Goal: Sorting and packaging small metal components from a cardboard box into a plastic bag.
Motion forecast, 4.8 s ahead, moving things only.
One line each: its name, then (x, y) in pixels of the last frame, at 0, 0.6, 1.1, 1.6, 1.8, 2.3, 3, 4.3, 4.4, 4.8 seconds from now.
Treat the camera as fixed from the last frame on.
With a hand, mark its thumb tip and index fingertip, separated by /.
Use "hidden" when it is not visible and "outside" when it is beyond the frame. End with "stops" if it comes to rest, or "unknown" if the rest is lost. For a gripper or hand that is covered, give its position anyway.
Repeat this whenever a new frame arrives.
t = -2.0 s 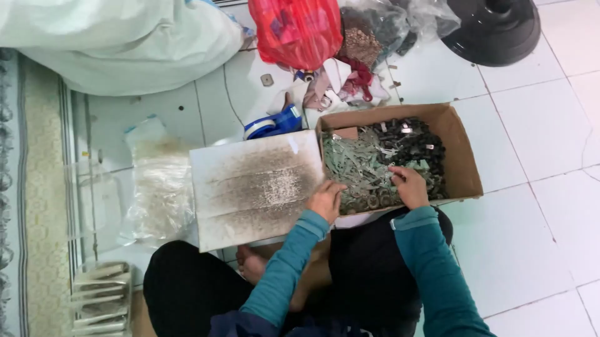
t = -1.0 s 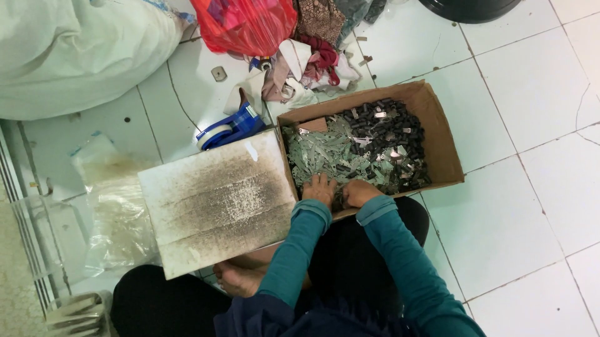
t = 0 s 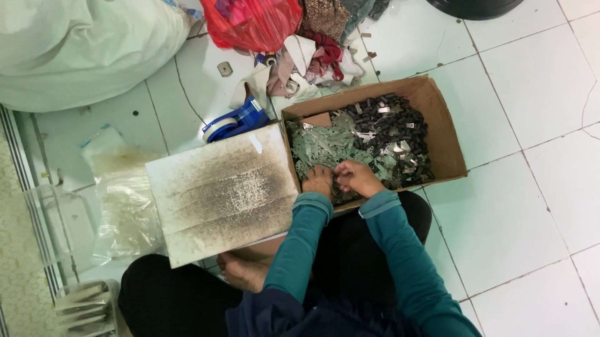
round silver metal buckle: hidden hidden hidden hidden (355, 172) (340, 167) (248, 174) (242, 175) stops
left hand: (323, 192)/(325, 175) (335, 177)/(322, 161) (337, 189)/(334, 174) (331, 194)/(337, 182) (327, 191)/(330, 177) (324, 183)/(326, 162) (240, 178)/(238, 173) (321, 175)/(317, 165) (322, 175)/(316, 158) (314, 161)/(314, 156)
right hand: (339, 180)/(337, 172) (335, 180)/(332, 161) (369, 178)/(362, 171) (359, 184)/(360, 178) (355, 171)/(357, 166) (344, 166)/(337, 157) (249, 172)/(246, 165) (324, 165)/(322, 152) (327, 163)/(322, 152) (320, 163)/(323, 156)

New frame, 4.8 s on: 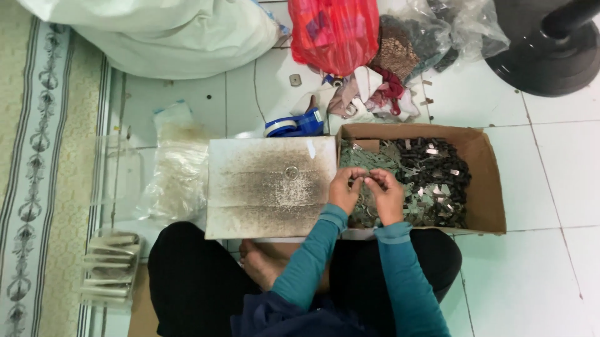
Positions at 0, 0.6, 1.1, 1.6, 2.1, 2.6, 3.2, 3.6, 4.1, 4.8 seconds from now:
round silver metal buckle: (363, 178) (291, 184) stops
round silver metal buckle: hidden hidden hidden hidden hidden (367, 189) (289, 198) stops
left hand: (361, 177)/(362, 172) (288, 188)/(283, 182) (289, 186)/(285, 181) (360, 201)/(359, 195) (358, 198)/(358, 192) (364, 186)/(363, 182) (285, 200)/(280, 195) (297, 193)/(293, 184) (364, 203)/(365, 199) (329, 196)/(329, 188)
right hand: (367, 179)/(371, 173) (292, 187)/(295, 181) (300, 183)/(308, 178) (374, 200)/(375, 187) (373, 194)/(373, 186) (371, 187)/(374, 185) (290, 195)/(293, 191) (308, 186)/(310, 184) (378, 193)/(377, 181) (339, 195)/(343, 190)

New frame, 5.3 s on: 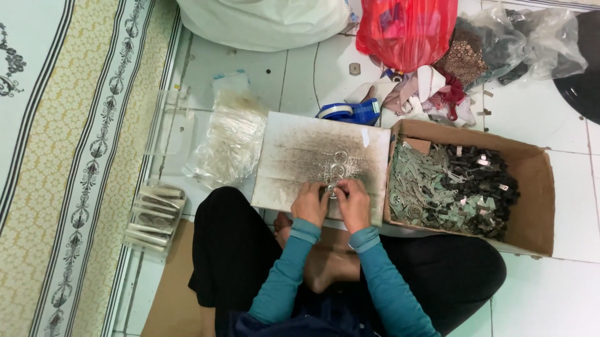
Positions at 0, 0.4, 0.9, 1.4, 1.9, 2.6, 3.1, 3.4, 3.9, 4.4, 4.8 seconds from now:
round silver metal buckle: hidden hidden hidden hidden (408, 184) (409, 178) (350, 203) (331, 203) stops
left hand: (329, 193)/(325, 186) (377, 191)/(378, 184) (400, 193)/(399, 194) (398, 181)/(399, 189) (409, 182)/(408, 177) (409, 173)/(407, 173) (347, 200)/(344, 195) (326, 200)/(324, 195) (368, 191)/(369, 185) (399, 204)/(398, 208) (396, 203)/(396, 203)
right hand: (335, 190)/(338, 185) (400, 178)/(405, 175) (405, 197)/(405, 185) (408, 190)/(410, 188) (416, 182)/(420, 176) (412, 184)/(421, 170) (346, 210)/(353, 190) (330, 210)/(334, 194) (387, 194)/(392, 183) (420, 213)/(418, 200) (416, 209)/(415, 203)

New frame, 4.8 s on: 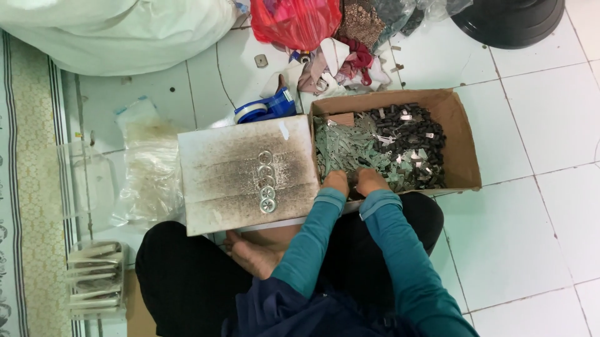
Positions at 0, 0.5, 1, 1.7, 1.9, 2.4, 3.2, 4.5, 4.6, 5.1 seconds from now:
round silver metal buckle: hidden (350, 169) (303, 161) (281, 158) (276, 157) stops
left hand: (341, 183)/(341, 183) (343, 170)/(345, 162) (301, 158)/(298, 156) (289, 153)/(288, 149) (329, 157)/(333, 150) (335, 160)/(334, 158) (268, 177)/(267, 169) (332, 174)/(329, 179) stops
right hand: (359, 184)/(358, 178) (354, 170)/(352, 165) (308, 155)/(308, 150) (304, 144)/(305, 137) (343, 138)/(343, 134) (339, 161)/(337, 145) (281, 170)/(282, 161) (344, 166)/(338, 153) (344, 163)/(341, 150) (350, 174)/(349, 170)

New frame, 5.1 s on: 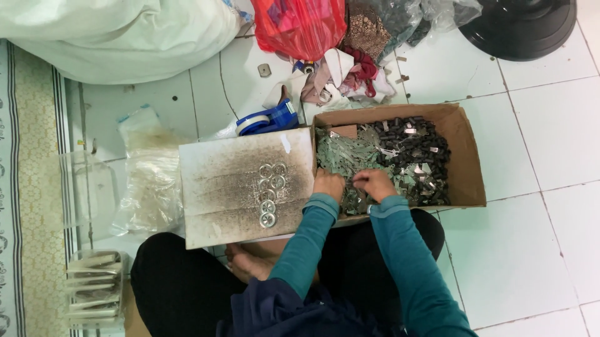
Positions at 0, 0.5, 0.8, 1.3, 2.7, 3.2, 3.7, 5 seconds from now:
round silver metal buckle: hidden hidden (351, 167) (311, 185) (279, 195) stops
left hand: (334, 184)/(332, 189) (336, 185)/(335, 182) (340, 174)/(343, 160) (310, 186)/(307, 181) (342, 202)/(343, 199) (340, 201)/(342, 194) (341, 186)/(340, 176) (349, 178)/(354, 173)
right hand: (354, 185)/(353, 180) (348, 175)/(347, 166) (357, 164)/(355, 161) (319, 186)/(319, 177) (368, 201)/(368, 200) (365, 202)/(363, 204) (363, 182)/(356, 164) (397, 195)/(390, 196)

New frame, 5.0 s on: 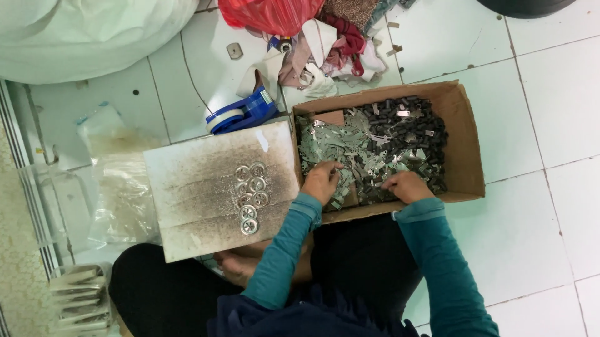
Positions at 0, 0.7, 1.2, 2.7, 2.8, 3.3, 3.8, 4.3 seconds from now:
round silver metal buckle: hidden hidden hidden hidden hidden (347, 174) (342, 175) (266, 210)
left hand: (337, 172)/(343, 166) (331, 178)/(336, 176) (325, 197)/(320, 205) (340, 160)/(346, 136) (345, 164)/(340, 139) (328, 167)/(331, 149) (338, 179)/(343, 169) (251, 215)/(254, 206)
right hand: (391, 185)/(383, 186) (408, 182)/(395, 185) (343, 206)/(343, 211) (362, 131)/(362, 125) (358, 131)/(360, 128) (351, 168)/(343, 154) (345, 175)/(346, 164) (273, 209)/(267, 201)

